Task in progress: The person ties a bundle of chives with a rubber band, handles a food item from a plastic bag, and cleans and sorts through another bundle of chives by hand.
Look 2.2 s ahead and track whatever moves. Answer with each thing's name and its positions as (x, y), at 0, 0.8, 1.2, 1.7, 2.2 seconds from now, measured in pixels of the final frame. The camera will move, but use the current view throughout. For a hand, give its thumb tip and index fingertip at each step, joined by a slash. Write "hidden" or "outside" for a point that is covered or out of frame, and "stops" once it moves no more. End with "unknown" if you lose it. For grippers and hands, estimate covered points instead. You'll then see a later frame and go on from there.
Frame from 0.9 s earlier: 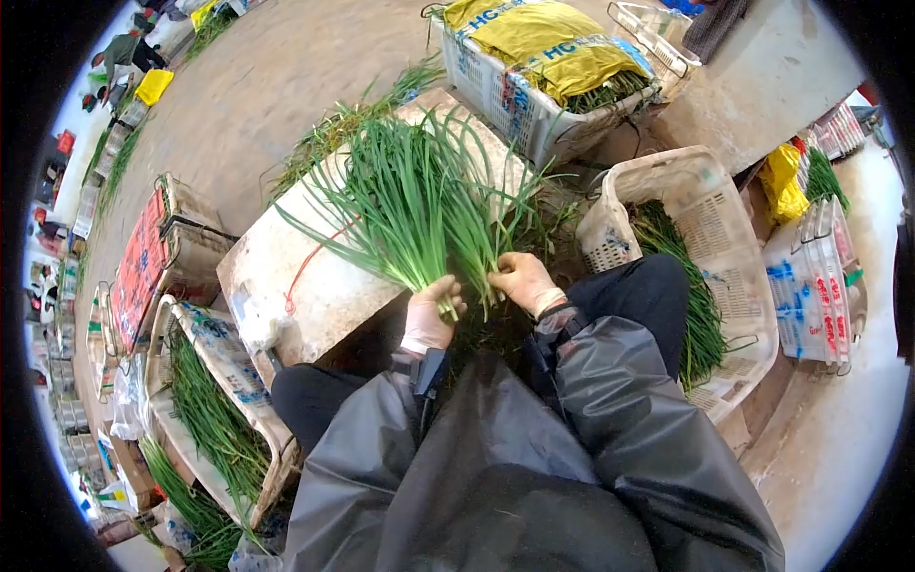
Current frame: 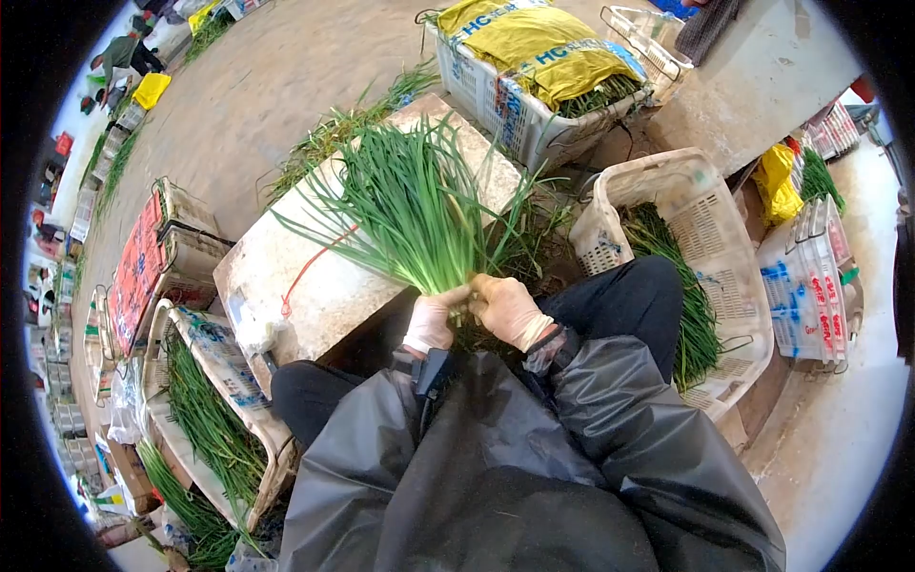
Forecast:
left hand: (464, 286)/(465, 278) (457, 286)/(466, 283) (450, 286)/(457, 282) (447, 281)/(452, 280) (443, 279)/(448, 281)
right hand: (469, 298)/(476, 290) (465, 278)/(465, 278) (472, 266)/(482, 264) (465, 285)/(466, 291) (478, 296)/(493, 297)

